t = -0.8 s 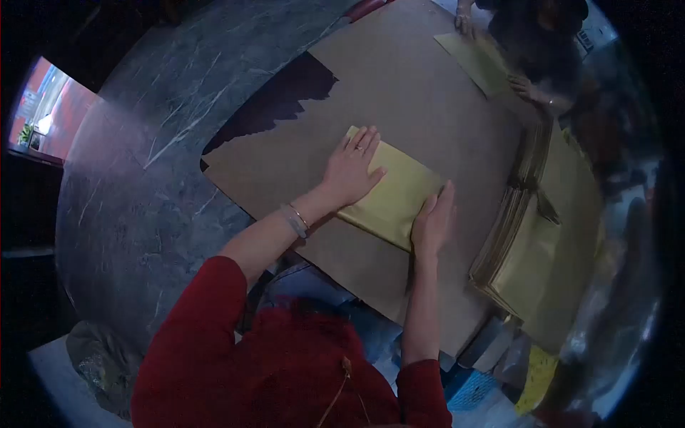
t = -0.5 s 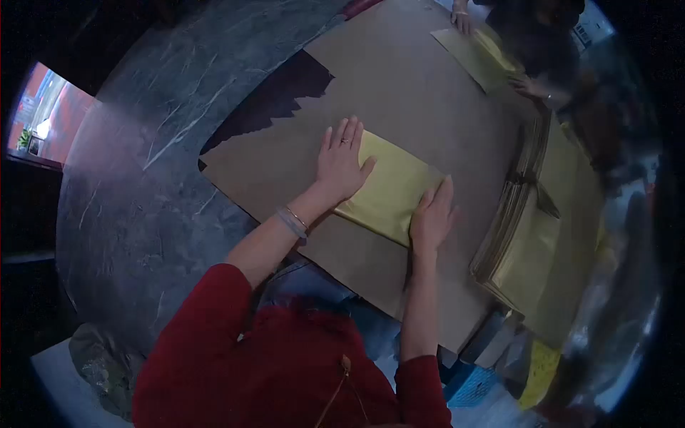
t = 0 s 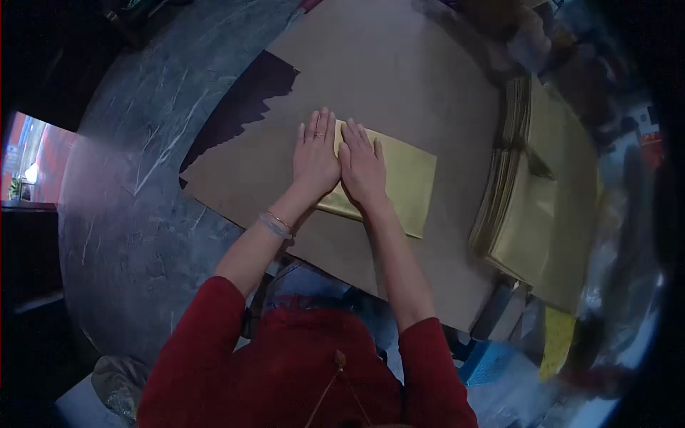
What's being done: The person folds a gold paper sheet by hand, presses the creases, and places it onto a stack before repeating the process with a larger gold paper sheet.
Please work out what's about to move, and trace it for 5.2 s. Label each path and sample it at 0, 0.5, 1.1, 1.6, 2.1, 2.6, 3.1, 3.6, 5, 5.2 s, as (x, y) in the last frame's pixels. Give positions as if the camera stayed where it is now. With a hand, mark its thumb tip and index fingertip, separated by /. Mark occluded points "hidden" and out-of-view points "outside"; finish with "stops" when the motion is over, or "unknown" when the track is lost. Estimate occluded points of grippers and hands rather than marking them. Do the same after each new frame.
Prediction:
folded gold paper sheet: (377, 179) (372, 176) (374, 176) (361, 175) (358, 174) (363, 173) (367, 178) (365, 177) (362, 174) (361, 173)
left hand: (344, 147)/(330, 115) (347, 145)/(327, 113) (346, 145)/(325, 113) (385, 190)/(389, 167) (378, 194)/(377, 167) (353, 189)/(343, 154) (350, 187)/(343, 154) (351, 188)/(343, 155) (414, 185)/(420, 160) (406, 172)/(400, 142)
right hand: (346, 148)/(351, 127) (409, 165)/(420, 148) (418, 172)/(430, 154) (416, 171)/(430, 154) (416, 170)/(429, 153) (415, 171)/(429, 154) (364, 172)/(378, 152) (410, 186)/(423, 167) stops

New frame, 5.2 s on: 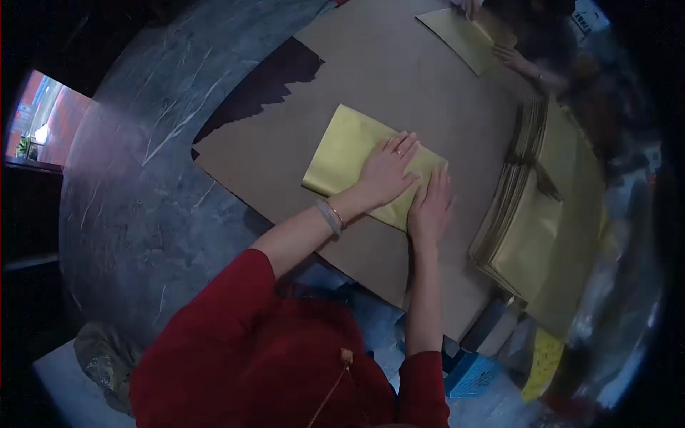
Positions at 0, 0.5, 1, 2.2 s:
folded gold paper sheet: (372, 167) (378, 170) (372, 167) (387, 173)
left hand: (417, 171)/(414, 141) (341, 126)/(327, 97) (412, 195)/(409, 168) (338, 143)/(324, 134)
right hand: (423, 186)/(438, 169) (424, 187)/(437, 169) (423, 186)/(436, 168) (422, 190)/(441, 194)

